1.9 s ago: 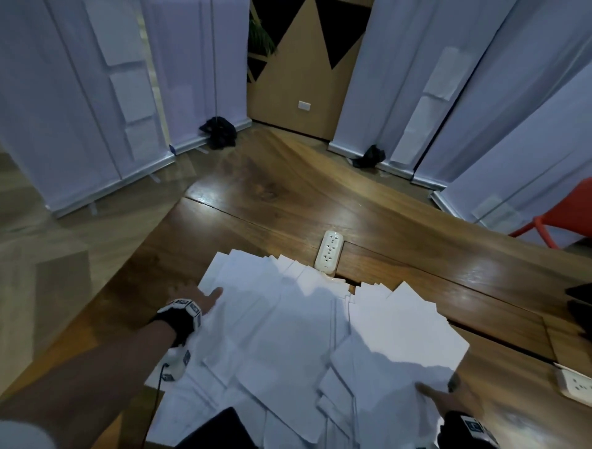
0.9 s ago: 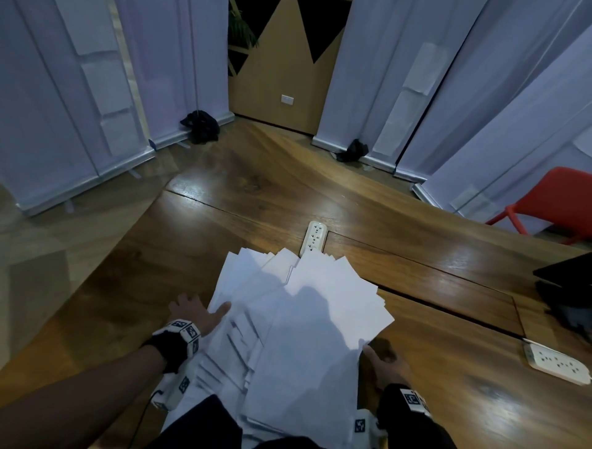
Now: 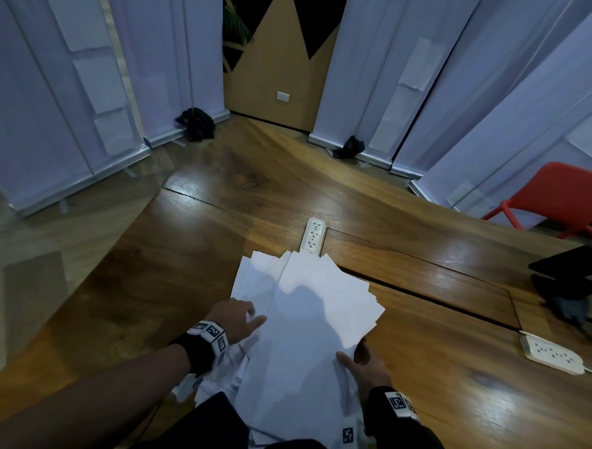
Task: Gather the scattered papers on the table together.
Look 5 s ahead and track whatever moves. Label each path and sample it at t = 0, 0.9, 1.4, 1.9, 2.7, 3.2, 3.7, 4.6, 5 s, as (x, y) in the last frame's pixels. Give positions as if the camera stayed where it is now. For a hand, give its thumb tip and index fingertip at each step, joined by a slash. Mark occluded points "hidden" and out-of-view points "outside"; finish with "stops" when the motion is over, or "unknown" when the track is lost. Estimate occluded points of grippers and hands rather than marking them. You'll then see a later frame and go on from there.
stack of white papers: (296, 344) (291, 347) (289, 352) (284, 360) (284, 354) (280, 360) stops
left hand: (265, 313)/(253, 304) (263, 284)/(233, 276) (250, 315)/(233, 298) (236, 344)/(229, 339) (258, 289)/(254, 275) (228, 328)/(225, 323) (238, 334)/(223, 329) (219, 362)/(213, 362) (218, 332)/(208, 331)
right hand: (333, 355)/(354, 346) (341, 336)/(369, 325) (333, 359)/(362, 353) (336, 378)/(340, 380) (326, 326)/(350, 310) (336, 368)/(346, 374) (327, 374)/(335, 379) (327, 393)/(323, 399) (352, 371)/(357, 376)

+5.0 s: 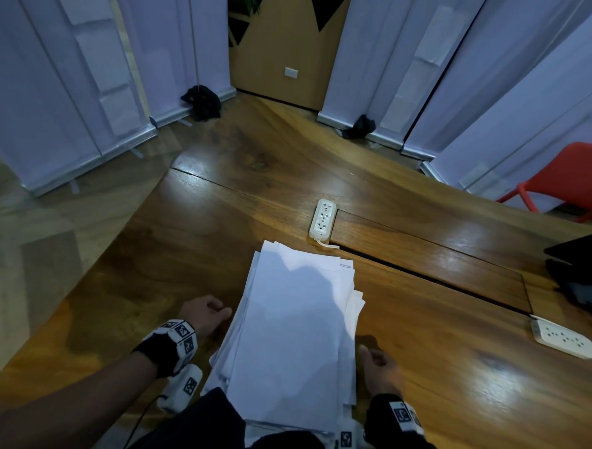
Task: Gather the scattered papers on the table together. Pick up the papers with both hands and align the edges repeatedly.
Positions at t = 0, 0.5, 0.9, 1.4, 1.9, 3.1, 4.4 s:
stack of white papers: (291, 338) (298, 328) (301, 327) (338, 249) (321, 248) (326, 249) (328, 240)
left hand: (231, 311)/(220, 310) (276, 304)/(242, 289) (285, 312)/(259, 301) (300, 257)/(290, 248) (281, 254)/(283, 235) (294, 240)/(289, 232) (302, 165)/(285, 175)
right hand: (361, 350)/(367, 355) (325, 331)/(353, 320) (331, 343)/(348, 319) (359, 274)/(380, 279) (349, 269)/(364, 270) (357, 261)/(369, 248) (354, 257)/(371, 238)

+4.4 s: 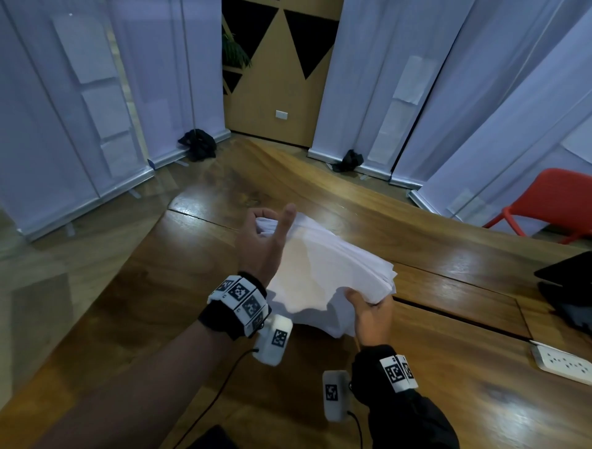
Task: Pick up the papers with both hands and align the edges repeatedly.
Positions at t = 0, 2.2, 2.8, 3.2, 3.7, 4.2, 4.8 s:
stack of white papers: (319, 276) (314, 284) (322, 289) (321, 293) (323, 289) (327, 282) (329, 283)
left hand: (290, 208)/(275, 217) (249, 241)/(280, 254) (289, 286)/(283, 272) (282, 295)/(284, 284) (292, 293)/(288, 270) (300, 274)/(291, 253) (302, 224)/(292, 236)
right hand: (345, 291)/(361, 271) (353, 280)/(364, 268) (363, 292)/(362, 284) (385, 263)/(392, 264) (399, 260)/(405, 259) (397, 258)/(389, 254) (394, 257)/(382, 267)

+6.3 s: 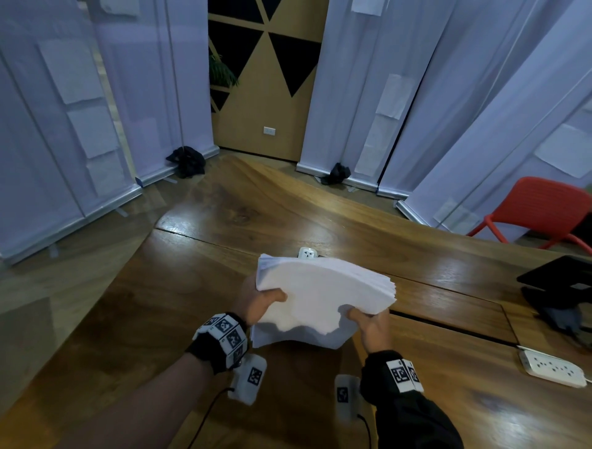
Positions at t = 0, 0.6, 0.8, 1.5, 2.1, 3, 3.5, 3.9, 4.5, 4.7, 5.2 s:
stack of white papers: (316, 301) (314, 301) (302, 299) (304, 309) (307, 306) (304, 308) (304, 308) (306, 308) (306, 316) (306, 309) (302, 309)
left hand: (287, 297)/(286, 276) (282, 291)/(279, 275) (277, 298)/(275, 288) (276, 319)/(278, 299) (281, 310)/(280, 288) (274, 310)/(277, 291) (277, 308)/(278, 288) (273, 263)/(269, 268) (286, 304)/(273, 282) (288, 303)/(282, 284) (288, 307)/(278, 289)
right hand: (338, 309)/(353, 289) (346, 309)/(352, 293) (334, 307)/(338, 290) (329, 327)/(338, 312) (337, 298)/(359, 279) (374, 280)/(368, 286) (378, 278)/(362, 274) (378, 275)/(370, 293) (339, 315)/(355, 297) (328, 318)/(347, 302) (321, 320)/(334, 312)

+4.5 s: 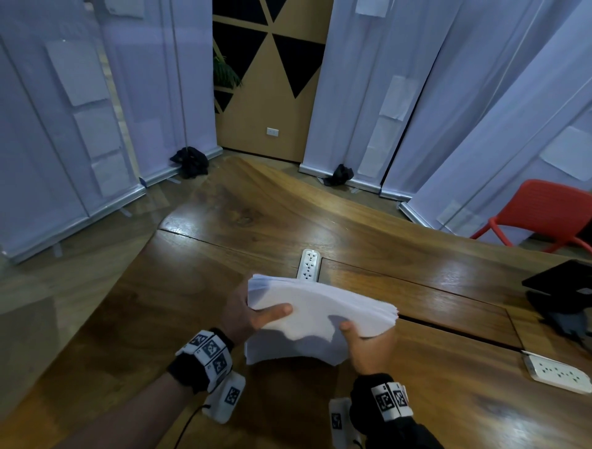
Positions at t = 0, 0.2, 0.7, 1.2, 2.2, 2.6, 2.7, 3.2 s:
stack of white papers: (310, 319) (310, 313) (306, 312) (308, 313) (283, 369) (291, 377) (295, 345) (300, 333)
left hand: (290, 307)/(277, 285) (292, 306)/(286, 287) (292, 311)/(282, 292) (285, 323)/(280, 311) (242, 363)/(240, 365) (238, 373)/(240, 367) (242, 351)/(242, 347) (238, 327)/(230, 314)
right hand: (343, 319)/(360, 301) (332, 322)/(351, 306) (325, 323)/(337, 315) (322, 337)/(335, 322) (310, 414)/(313, 404) (333, 388)/(335, 386) (340, 374)/(343, 366) (345, 358)/(350, 346)

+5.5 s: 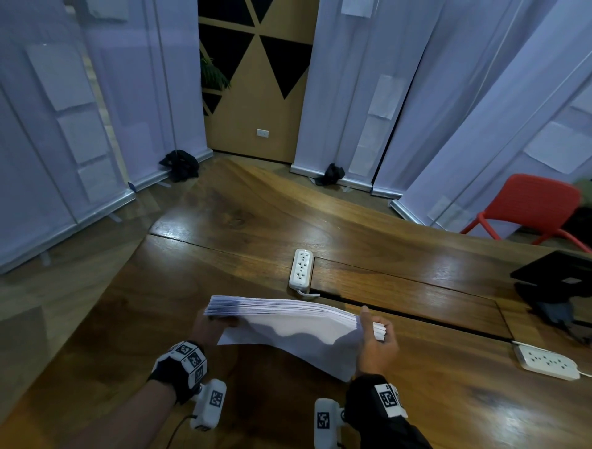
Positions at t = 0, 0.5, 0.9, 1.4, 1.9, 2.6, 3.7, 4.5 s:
stack of white papers: (296, 331) (295, 331) (292, 329) (292, 325) (295, 327) (290, 335) (292, 333) (283, 325)
right hand: (360, 310)/(365, 315) (374, 313)/(369, 313) (344, 344)/(350, 338) (345, 347)/(345, 341) (351, 337)/(358, 322) (351, 335)/(352, 327) (353, 337)/(354, 332) (342, 326)/(344, 326)

